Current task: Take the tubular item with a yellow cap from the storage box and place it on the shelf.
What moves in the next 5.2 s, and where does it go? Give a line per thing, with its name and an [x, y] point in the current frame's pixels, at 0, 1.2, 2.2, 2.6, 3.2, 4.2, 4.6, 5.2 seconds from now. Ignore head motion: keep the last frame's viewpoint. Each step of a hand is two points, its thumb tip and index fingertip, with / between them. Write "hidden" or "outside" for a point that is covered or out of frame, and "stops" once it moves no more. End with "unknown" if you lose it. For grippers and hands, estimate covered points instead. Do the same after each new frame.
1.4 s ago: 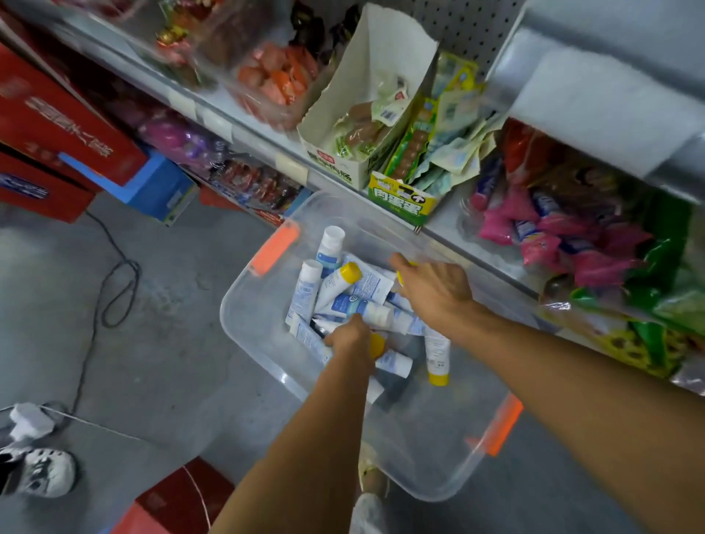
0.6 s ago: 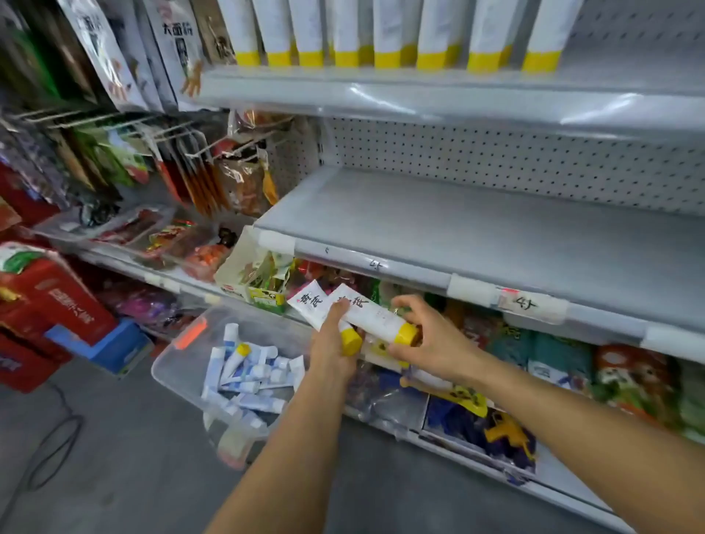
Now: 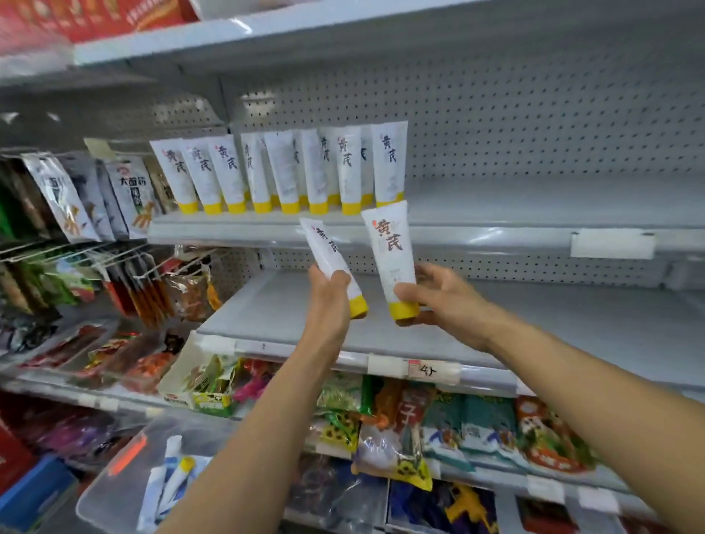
white tube with yellow cap: [392, 260] [430, 157] [413, 136] [413, 136] hidden hidden hidden hidden
white tube with yellow cap: [333, 264] [376, 182] [422, 170] [440, 173] [424, 169] stops
white tube with yellow cap: [242, 482] [242, 482] [242, 482] [242, 482] [242, 482] [242, 482] [237, 479] [240, 497]
white tube with yellow cap: [176, 482] hidden hidden hidden hidden hidden [184, 469] [198, 478]
left hand: [340, 274]/[338, 265] [387, 180]/[359, 159] [392, 179]/[385, 168] [382, 196]/[378, 184] [379, 217]/[378, 204] [172, 431]/[172, 429] [174, 467]/[169, 458] [182, 467]/[185, 453]
right hand: [394, 290]/[393, 274] [421, 185]/[432, 167] [404, 200]/[413, 183] [417, 203]/[425, 188] [425, 198]/[434, 178] [202, 414]/[202, 410] [233, 470]/[245, 464] [229, 500]/[243, 502]

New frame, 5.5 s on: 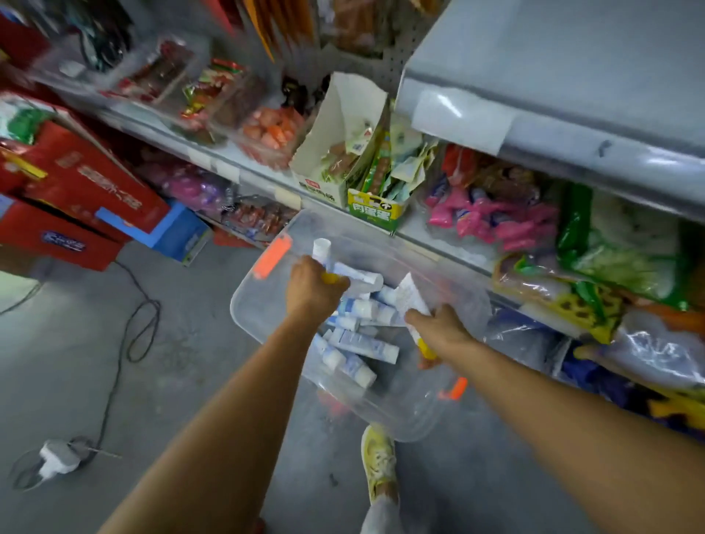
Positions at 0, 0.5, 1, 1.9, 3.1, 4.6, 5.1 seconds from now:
white tube with yellow cap: [415, 314] outside hidden hidden hidden hidden hidden
white tube with yellow cap: [329, 277] outside hidden hidden hidden hidden hidden
left hand: [340, 280]/[323, 275] outside unknown
right hand: [405, 314]/[422, 319] outside unknown

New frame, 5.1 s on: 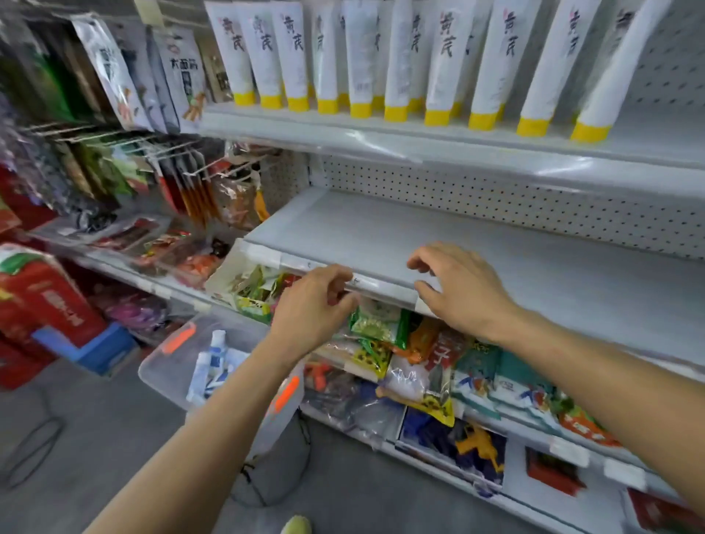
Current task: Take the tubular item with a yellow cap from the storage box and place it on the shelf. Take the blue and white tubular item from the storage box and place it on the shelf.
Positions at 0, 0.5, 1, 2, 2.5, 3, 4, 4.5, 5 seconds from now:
blue and white tube: hidden [239, 348] [249, 373] [273, 355] [472, 355] outside [696, 59] outside outside
blue and white tube: hidden [214, 348] [226, 373] [243, 365] [389, 314] [573, 135] [613, 82] [699, 63] outside
left hand: [357, 297]/[352, 278] [210, 333]/[203, 328] [232, 359]/[218, 384] [266, 364]/[268, 363] [433, 330]/[419, 319] [600, 154]/[580, 148] [636, 109]/[600, 77] outside/[679, 63] [687, 120]/[667, 102]
right hand: [412, 276]/[408, 262] [257, 329]/[255, 325] [254, 374]/[259, 367] [286, 353]/[287, 371] [469, 378]/[469, 369] outside [651, 108]/[659, 89] [693, 83]/[668, 95] outside

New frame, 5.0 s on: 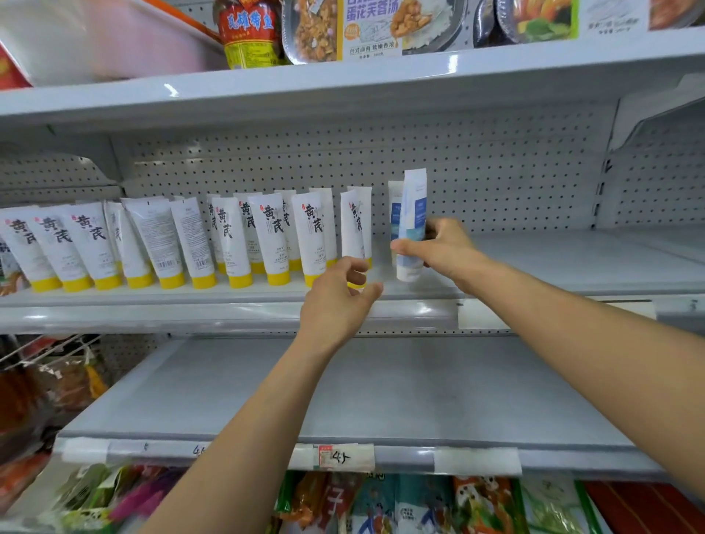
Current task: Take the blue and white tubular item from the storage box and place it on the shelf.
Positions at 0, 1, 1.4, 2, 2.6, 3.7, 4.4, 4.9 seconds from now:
blue and white tube: [412, 224] [401, 233] stops
blue and white tube: outside outside outside outside outside outside [393, 506] [549, 256]
blue and white tube: hidden hidden hidden hidden hidden outside [302, 491] [389, 310]
left hand: [382, 278]/[372, 264] [360, 317]/[356, 308] [256, 459]/[247, 438] outside outside outside [322, 487]/[312, 458] [387, 306]/[379, 288]
right hand: [390, 245]/[397, 232] [411, 286]/[409, 263] [335, 419]/[326, 381] outside outside outside [376, 505]/[374, 470] [470, 263]/[464, 253]

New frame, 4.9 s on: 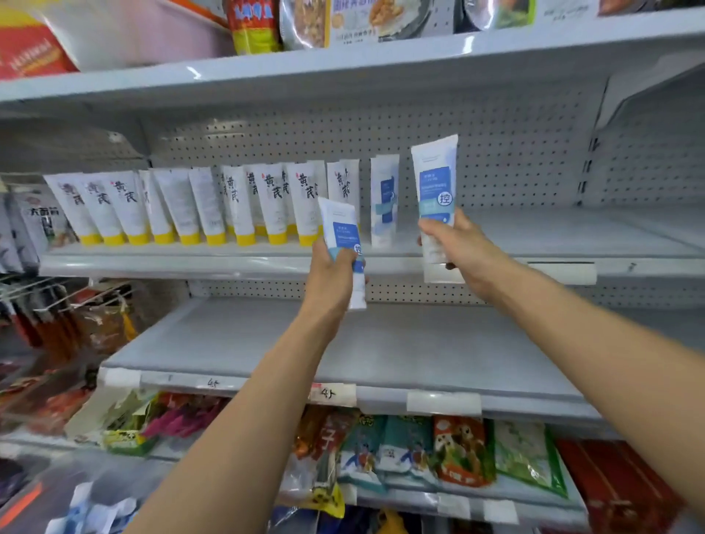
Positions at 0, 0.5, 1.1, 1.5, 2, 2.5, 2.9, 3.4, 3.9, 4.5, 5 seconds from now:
blue and white tube: [436, 198] [413, 183] [411, 183] [414, 164] [414, 164] [414, 164] [414, 164] hidden hidden hidden hidden
blue and white tube: [345, 249] [350, 203] [350, 204] [363, 206] [409, 198] [422, 197] [420, 198] [430, 188] stops
left hand: [352, 252]/[349, 240] [360, 224]/[353, 203] [361, 221]/[352, 198] [374, 223]/[366, 202] [395, 213]/[394, 200] [383, 228]/[379, 212] [379, 232]/[374, 211] [324, 322]/[323, 291] [94, 400]/[98, 369] [4, 475]/[9, 468] [46, 525]/[30, 531]
right hand: [420, 219]/[419, 212] [408, 218]/[418, 199] [409, 215]/[420, 200] [409, 230]/[410, 220] [395, 237]/[397, 212] [410, 234]/[413, 212] [410, 231]/[420, 212] [400, 325]/[393, 292] [160, 376]/[159, 347] [55, 469]/[62, 456] [86, 492]/[79, 488]

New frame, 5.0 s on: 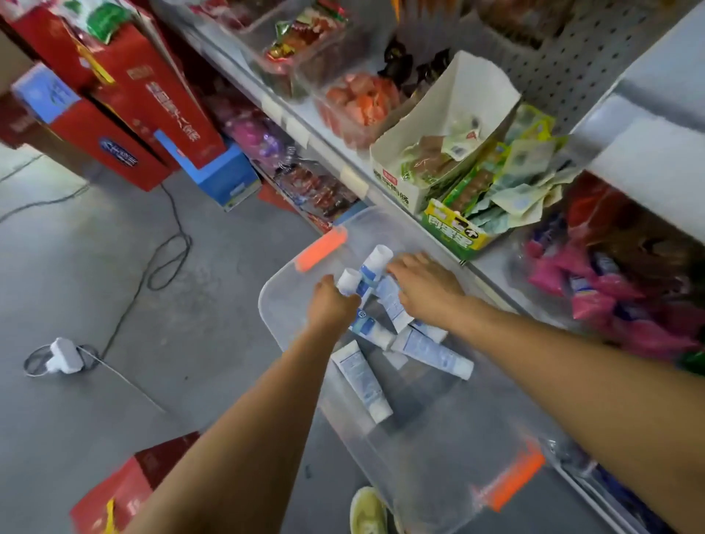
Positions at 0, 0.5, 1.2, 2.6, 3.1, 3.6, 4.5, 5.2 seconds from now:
blue and white tube: [372, 270] [376, 277] [490, 378] hidden hidden hidden hidden hidden
blue and white tube: [347, 284] [329, 325] [372, 390] hidden hidden hidden hidden hidden
left hand: [353, 295]/[333, 280] [362, 294]/[357, 280] [364, 437]/[343, 415] unknown
right hand: [404, 287]/[392, 268] [385, 268]/[380, 259] [510, 408]/[527, 395] unknown

